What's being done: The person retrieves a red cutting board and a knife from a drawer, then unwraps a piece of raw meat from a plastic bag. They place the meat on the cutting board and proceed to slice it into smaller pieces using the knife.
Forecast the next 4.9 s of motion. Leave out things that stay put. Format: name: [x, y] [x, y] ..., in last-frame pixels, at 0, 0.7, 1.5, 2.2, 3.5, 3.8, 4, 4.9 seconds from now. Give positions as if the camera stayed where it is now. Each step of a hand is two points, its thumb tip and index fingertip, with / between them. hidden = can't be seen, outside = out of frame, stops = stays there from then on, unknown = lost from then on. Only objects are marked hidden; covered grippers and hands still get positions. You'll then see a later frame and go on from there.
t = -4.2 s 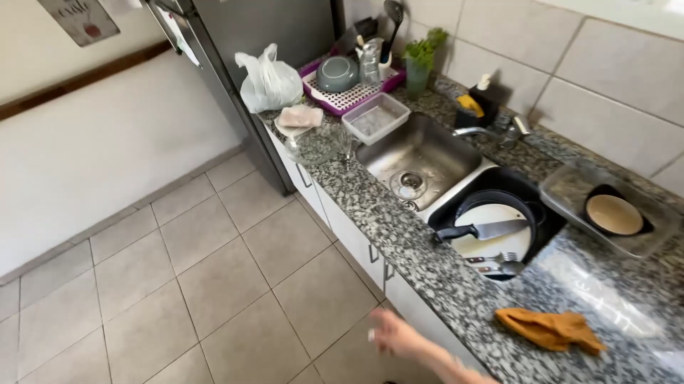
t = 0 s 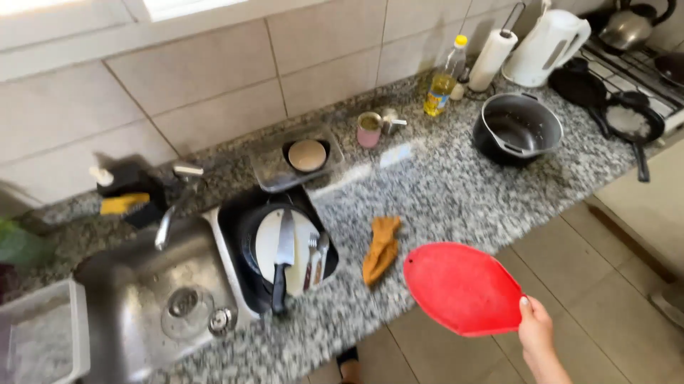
red cutting board: [464, 289] [449, 237] stops
large black-handled knife: [283, 259] [283, 259] [250, 266] [219, 319] [243, 319] [271, 316] [344, 291] [470, 200]
orange cloth: [382, 249] [376, 250] [273, 288] [236, 253] [344, 205] stops
clear plastic bag: hidden outside outside outside outside outside [132, 370] [398, 203]
right hand: [528, 305]/[522, 300] [383, 253]/[366, 249] [250, 263]/[234, 272] [206, 240]/[215, 247] [254, 353]/[256, 341] [278, 352]/[284, 348] [348, 317]/[357, 312] [479, 224]/[486, 215]

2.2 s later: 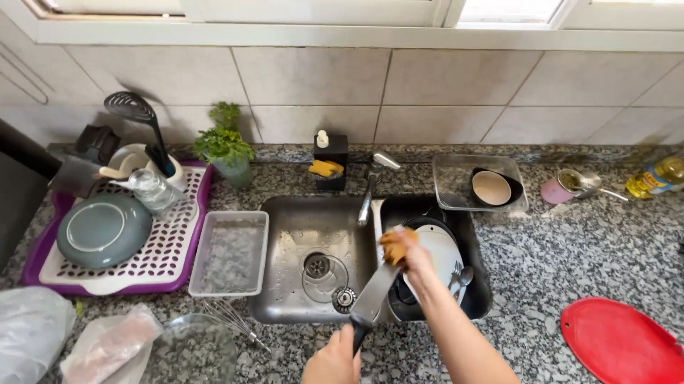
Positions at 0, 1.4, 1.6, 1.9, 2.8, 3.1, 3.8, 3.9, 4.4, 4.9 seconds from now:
large black-handled knife: [370, 302] [396, 315] [432, 330] [511, 342] [674, 310] [683, 302] [683, 308] stops
orange cloth: [395, 246] [520, 247] stops
clear plastic bag: [111, 348] [129, 334] [220, 322] [299, 313] [595, 276] [598, 269] [580, 291] [584, 292] [590, 274] [619, 282]
left hand: [361, 357]/[349, 333] [133, 347]/[118, 313] unknown
right hand: [398, 231]/[397, 239] [415, 358]/[416, 346] [446, 373]/[451, 371] [523, 375]/[530, 374] outside [675, 324]/[682, 313] [603, 280]/[605, 277] [603, 279]/[604, 276] [614, 288]/[605, 281] [610, 280]/[612, 277]

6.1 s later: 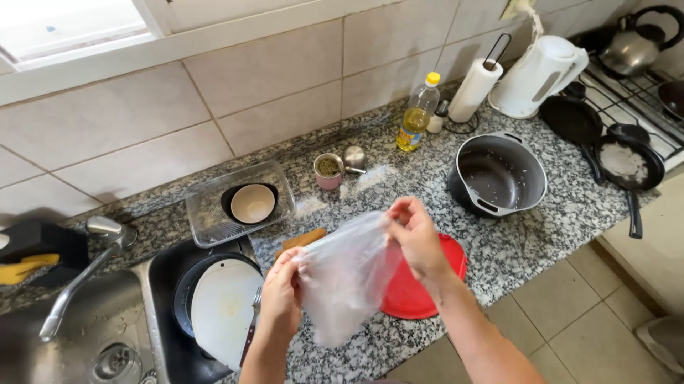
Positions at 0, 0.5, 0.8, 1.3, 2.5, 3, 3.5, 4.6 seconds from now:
clear plastic bag: [344, 277] [346, 296] [331, 283] [342, 292] [339, 294] [345, 298] [356, 279] [335, 281]
raw meat piece: hidden hidden hidden [337, 282] [337, 289] [332, 292] [353, 275] [406, 270]
left hand: [302, 259]/[305, 252] [325, 283]/[331, 291] [277, 274]/[284, 264] [291, 291]/[299, 286] [327, 322]/[318, 283] [341, 307]/[317, 277] [342, 288]/[337, 268] [306, 275]/[304, 268]
right hand: [379, 221]/[385, 214] [348, 286]/[348, 277] [382, 270]/[369, 263] [389, 260]/[381, 271] [361, 299]/[355, 287] [361, 302]/[353, 275] [353, 294]/[351, 266] [432, 268]/[428, 263]

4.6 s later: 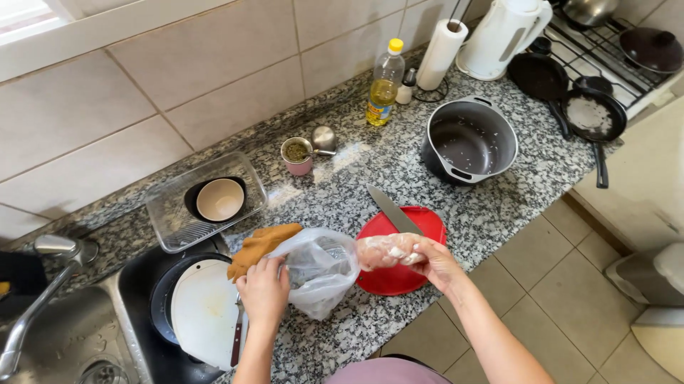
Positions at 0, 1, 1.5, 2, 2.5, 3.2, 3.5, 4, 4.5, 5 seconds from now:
large black-handled knife: [400, 219] [459, 234] [433, 244] [407, 215] [408, 238] [406, 239] [406, 242] [455, 236] [474, 252] [502, 241]
raw meat piece: [387, 251] [403, 246] [405, 244] [404, 242] [404, 246] [416, 250] [416, 250] [416, 250] [412, 245] [410, 248]
larger raw meat chunk: hidden hidden hidden hidden hidden [383, 263] [324, 269] [297, 273] stops
left hand: [285, 269]/[282, 262] [397, 264]/[384, 238] [398, 264]/[383, 235] [396, 266]/[384, 235] [395, 269]/[384, 238] [394, 282]/[389, 253] [353, 272]/[343, 245] [364, 262]/[353, 238] [430, 250]/[416, 243] [419, 258]/[397, 245]
right hand: [411, 246]/[407, 241] [436, 281]/[442, 265] [424, 296]/[430, 282] [408, 270]/[410, 257] [410, 297]/[416, 295] [408, 278]/[415, 267] [407, 278]/[415, 265] [441, 277]/[450, 268] [467, 284]/[466, 273] [466, 280]/[468, 272]

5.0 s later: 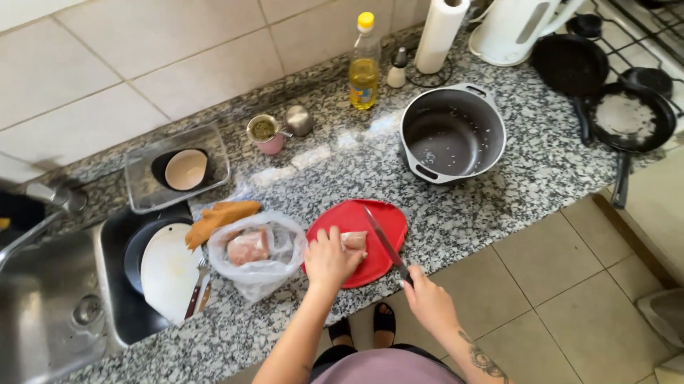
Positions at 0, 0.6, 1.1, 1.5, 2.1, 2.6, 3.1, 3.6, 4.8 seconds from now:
large black-handled knife: [391, 252] [375, 258] [362, 248] [364, 252] [359, 238] [361, 237] [356, 251] [346, 231] [348, 233]
raw meat slice: hidden hidden hidden hidden hidden [359, 229] [353, 243] [347, 227] [340, 218]
left hand: [359, 254]/[338, 237] [349, 257]/[351, 236] [351, 257]/[348, 232] [349, 255]/[346, 231] [349, 258]/[346, 233] [345, 266]/[341, 243] [345, 261]/[341, 239] stops
right hand: [404, 285]/[410, 277] [387, 291]/[393, 279] [372, 281]/[379, 272] [374, 285]/[379, 275] [374, 275]/[372, 260] [376, 270]/[378, 256] [368, 286]/[376, 275] [358, 265]/[362, 257] [367, 271]/[364, 260]

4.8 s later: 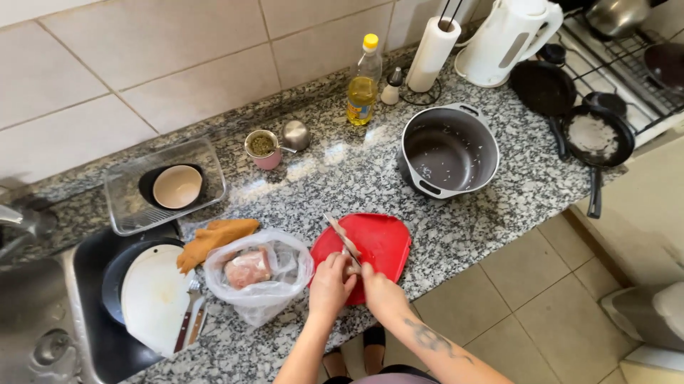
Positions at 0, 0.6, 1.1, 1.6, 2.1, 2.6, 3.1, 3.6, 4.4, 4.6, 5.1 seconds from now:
large black-handled knife: [352, 251] [372, 240] [380, 247] [370, 263] [360, 260] [362, 268] [356, 255] [350, 249] [383, 247] [383, 246] [361, 273]
raw meat slice: [342, 235] [369, 233] [368, 235] [375, 229] stops
right hand: [374, 288]/[370, 277] [382, 273]/[389, 269] [391, 278]/[396, 273] [387, 296]/[394, 293] [374, 297]/[380, 287] [379, 304]/[385, 294] [375, 293]/[374, 283] [368, 284]/[367, 272] [395, 279]/[401, 266] [394, 280]/[399, 271] [378, 313]/[384, 301]

